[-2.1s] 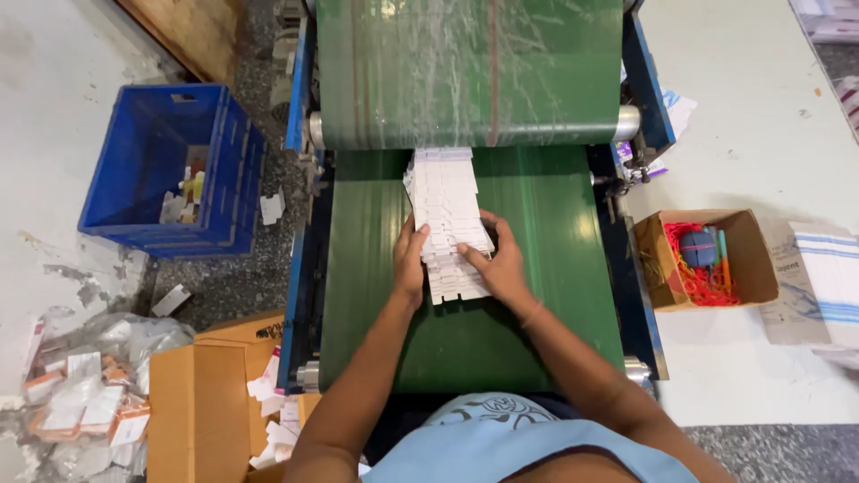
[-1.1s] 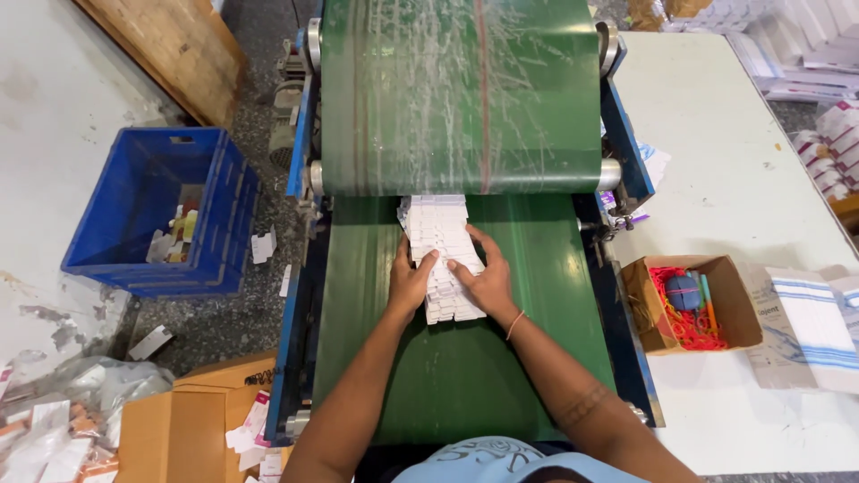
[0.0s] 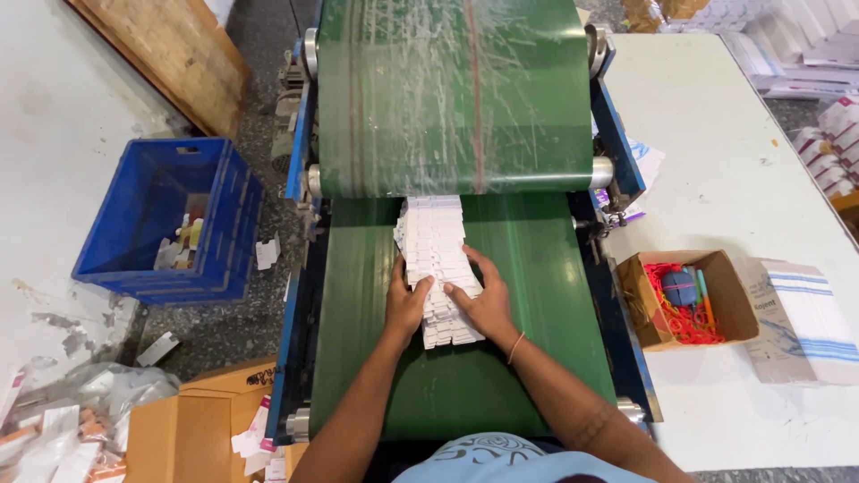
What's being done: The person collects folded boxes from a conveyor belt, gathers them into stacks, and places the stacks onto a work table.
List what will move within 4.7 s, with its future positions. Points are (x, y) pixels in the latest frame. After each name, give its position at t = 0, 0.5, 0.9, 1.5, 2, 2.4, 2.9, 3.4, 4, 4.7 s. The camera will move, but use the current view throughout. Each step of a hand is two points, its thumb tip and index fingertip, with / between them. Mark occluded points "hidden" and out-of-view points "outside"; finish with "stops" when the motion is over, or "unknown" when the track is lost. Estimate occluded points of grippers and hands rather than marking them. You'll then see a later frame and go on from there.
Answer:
stack of folded white and blue boxes: (440, 276) (441, 283) (442, 283) (432, 275) (434, 278) (437, 278) (434, 298) (508, 252) (527, 239) (520, 238)
left hand: (429, 279)/(408, 253) (430, 290)/(410, 259) (433, 294)/(412, 263) (416, 291)/(398, 261) (417, 281)/(401, 252) (421, 283)/(401, 252) (413, 312)/(405, 269) (490, 288)/(490, 234) (509, 306)/(503, 223) (522, 303)/(506, 221)
right hand: (447, 287)/(466, 247) (450, 298)/(468, 257) (450, 303)/(468, 261) (447, 302)/(462, 257) (452, 273)/(468, 234) (459, 262)/(470, 224) (447, 283)/(459, 236) (509, 295)/(542, 217) (535, 308)/(545, 231) (518, 308)/(522, 232)

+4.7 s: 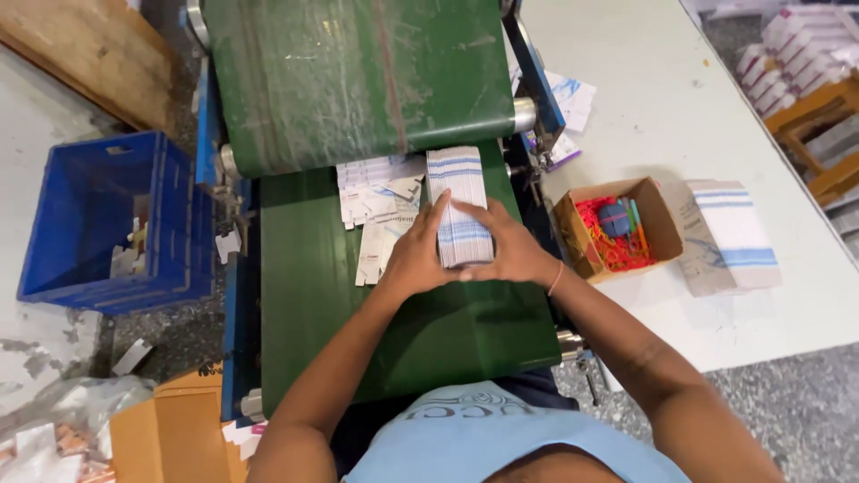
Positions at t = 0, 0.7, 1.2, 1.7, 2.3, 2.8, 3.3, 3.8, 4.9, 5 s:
stack of folded white and blue boxes: (459, 205) (487, 221) (472, 218) (457, 212) (455, 221) (451, 210) (450, 216) (448, 231) (449, 198) (450, 193)
small bunch of folded white boxes: (385, 228) (386, 246) (366, 258) (316, 267) (350, 224) (369, 227) (376, 172) (323, 265) hidden hidden
left hand: (471, 272)/(444, 188) (447, 202)/(433, 151) (389, 253)/(361, 219) (336, 307)/(334, 301) (430, 261)/(419, 226) (387, 267)/(333, 234) (355, 153)/(341, 155) (307, 294)/(277, 267) (445, 272)/(414, 181) (455, 275)/(439, 180)
right hand: (463, 278)/(459, 199) (475, 232)/(520, 166) (463, 235)/(502, 167) (450, 232)/(483, 160) (441, 230)/(477, 163) (434, 212)/(473, 154) (438, 215)/(478, 157) (433, 234)/(471, 173) (459, 260)/(459, 197) (449, 268)/(447, 200)

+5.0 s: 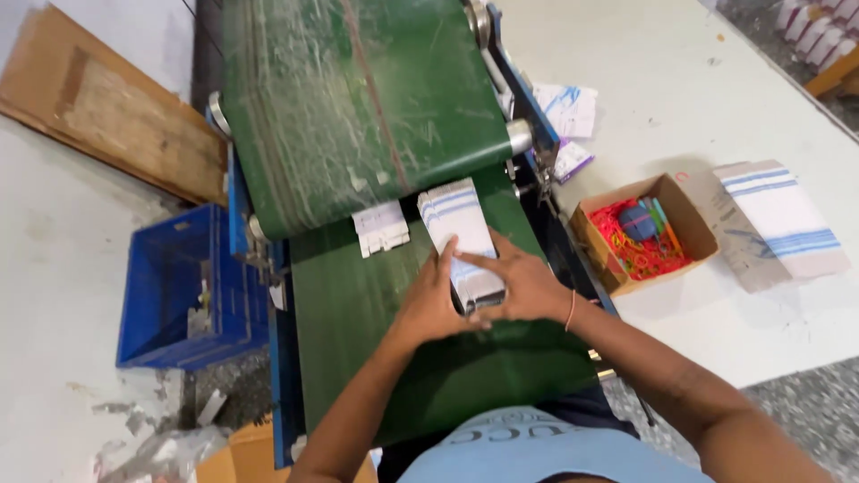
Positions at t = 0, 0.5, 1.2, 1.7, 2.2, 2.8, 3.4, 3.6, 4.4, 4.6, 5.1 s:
stack of folded white and blue boxes: (460, 243) (475, 246) (478, 247) (473, 257) (480, 269) (477, 250) (482, 251) (482, 252) (475, 263) (474, 241) (468, 243)
few folded white boxes: (381, 231) (381, 231) (381, 231) (381, 231) (381, 231) (381, 231) (401, 273) (383, 306) hidden hidden hidden
left hand: (484, 320)/(448, 233) (491, 328)/(450, 244) (340, 302)/(330, 278) (349, 319)/(338, 305) (364, 260)/(340, 240) (389, 272)/(346, 243) (403, 280)/(400, 273) (379, 316)/(379, 300) (497, 355)/(447, 265) (489, 323)/(449, 235) (488, 321)/(430, 241)
right hand: (474, 318)/(458, 251) (461, 268)/(498, 191) (471, 270)/(507, 192) (466, 287)/(504, 206) (474, 296)/(509, 213) (471, 267)/(501, 195) (474, 269)/(505, 198) (477, 272)/(507, 200) (493, 339)/(479, 256) (490, 307)/(481, 236) (449, 281)/(489, 195)

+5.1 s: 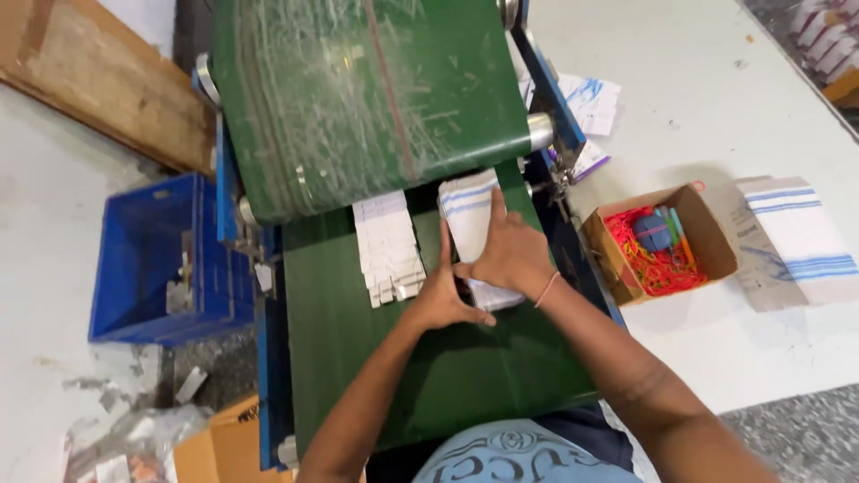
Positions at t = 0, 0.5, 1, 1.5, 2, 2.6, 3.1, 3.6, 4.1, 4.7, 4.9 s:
stack of folded white and blue boxes: (476, 235) (499, 288) (528, 336) (700, 366) (657, 342) (535, 302) (520, 325) (521, 341) (508, 328) (515, 318) (520, 277)
red rubber band: hidden hidden hidden hidden (583, 243) hidden hidden hidden hidden hidden (512, 235)
left hand: (491, 319)/(435, 226) (486, 311)/(434, 261) (514, 347)/(500, 307) (656, 246)/(652, 249) (570, 245)/(573, 237) (489, 315)/(489, 311) (486, 313)/(496, 308) (476, 325)/(490, 316) (392, 265)/(404, 245) (474, 296)/(482, 286) (486, 334)/(464, 294)
right hand: (454, 274)/(505, 185) (509, 292)/(526, 227) (546, 356)/(523, 320) (730, 428)/(702, 374) (681, 395)/(664, 328) (562, 331)/(528, 293) (550, 354)/(514, 313) (565, 361)/(506, 320) (545, 374)/(516, 295) (527, 344)/(510, 285) (534, 286)/(503, 273)

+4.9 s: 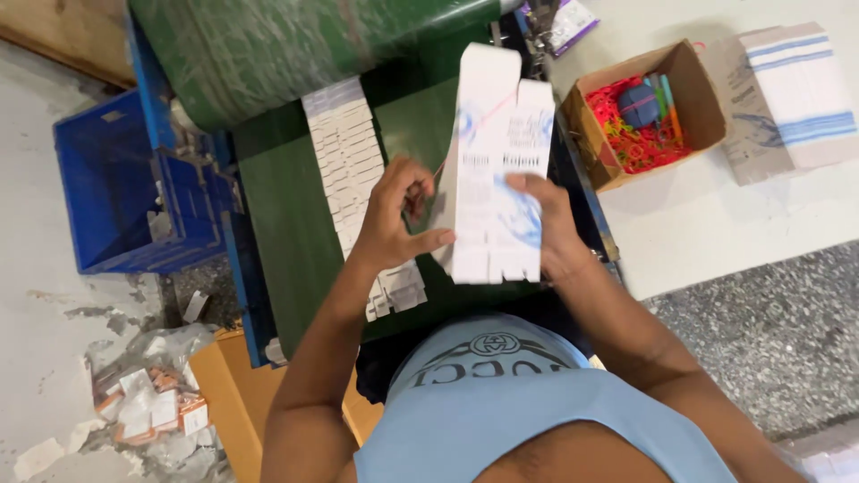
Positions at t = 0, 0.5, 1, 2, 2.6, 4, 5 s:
stack of folded white and blue boxes: (497, 172) (539, 88) (763, 168) (678, 190) (672, 202) (696, 228) (490, 253)
left hand: (462, 240)/(434, 198) (434, 213)/(408, 242) (525, 205)/(525, 199) (575, 152)/(574, 152) (531, 61)/(539, 47) (636, 162)/(647, 147) (447, 249)/(431, 219)
right hand: (514, 181)/(480, 170) (553, 91)/(533, 75) (777, 191)/(767, 144) (702, 234)/(673, 176) (702, 240)/(675, 177) (729, 267)/(702, 210) (532, 254)/(473, 228)

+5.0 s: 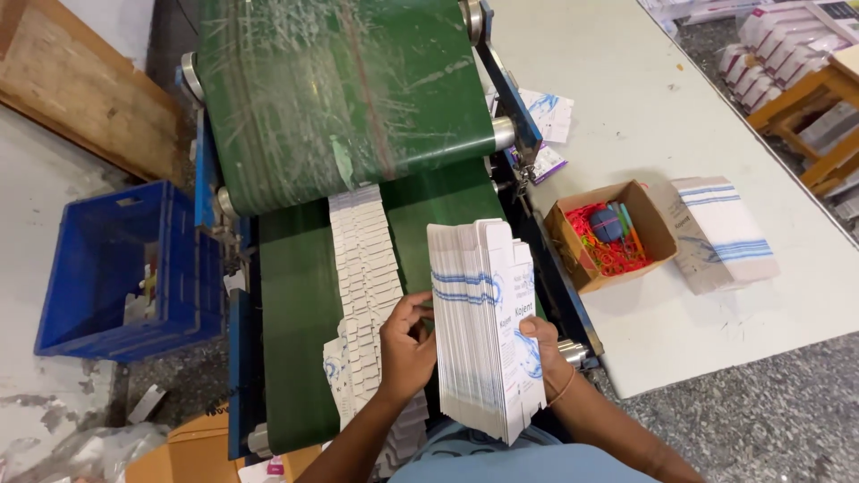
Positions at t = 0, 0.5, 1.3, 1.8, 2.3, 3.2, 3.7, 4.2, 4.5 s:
stack of folded white and blue boxes: (485, 326) (486, 328) (481, 315) (504, 227) (578, 218) (695, 338) (732, 287) (715, 276) (715, 276)
row of overlapping folded white boxes: (368, 302) (368, 302) (368, 302) (368, 302) (380, 318) (353, 316) (364, 331) (339, 355) (369, 346)
red rubber band: hidden hidden (456, 235) (508, 200) (567, 242) hidden hidden hidden hidden
left hand: (447, 322)/(435, 294) (445, 323)/(440, 292) (441, 306)/(448, 231) (472, 313)/(444, 291) (400, 327)/(397, 316) (418, 371)/(416, 360) (357, 399)/(354, 389) (310, 445)/(297, 440) (347, 418)/(312, 389)
right hand: (521, 327)/(469, 305) (527, 326)/(470, 309) (508, 349)/(490, 278) (526, 235)/(493, 219) (594, 233)/(586, 206) (682, 354)/(738, 348) (707, 295)/(774, 278) (586, 264)/(589, 252) (540, 298)/(555, 274)

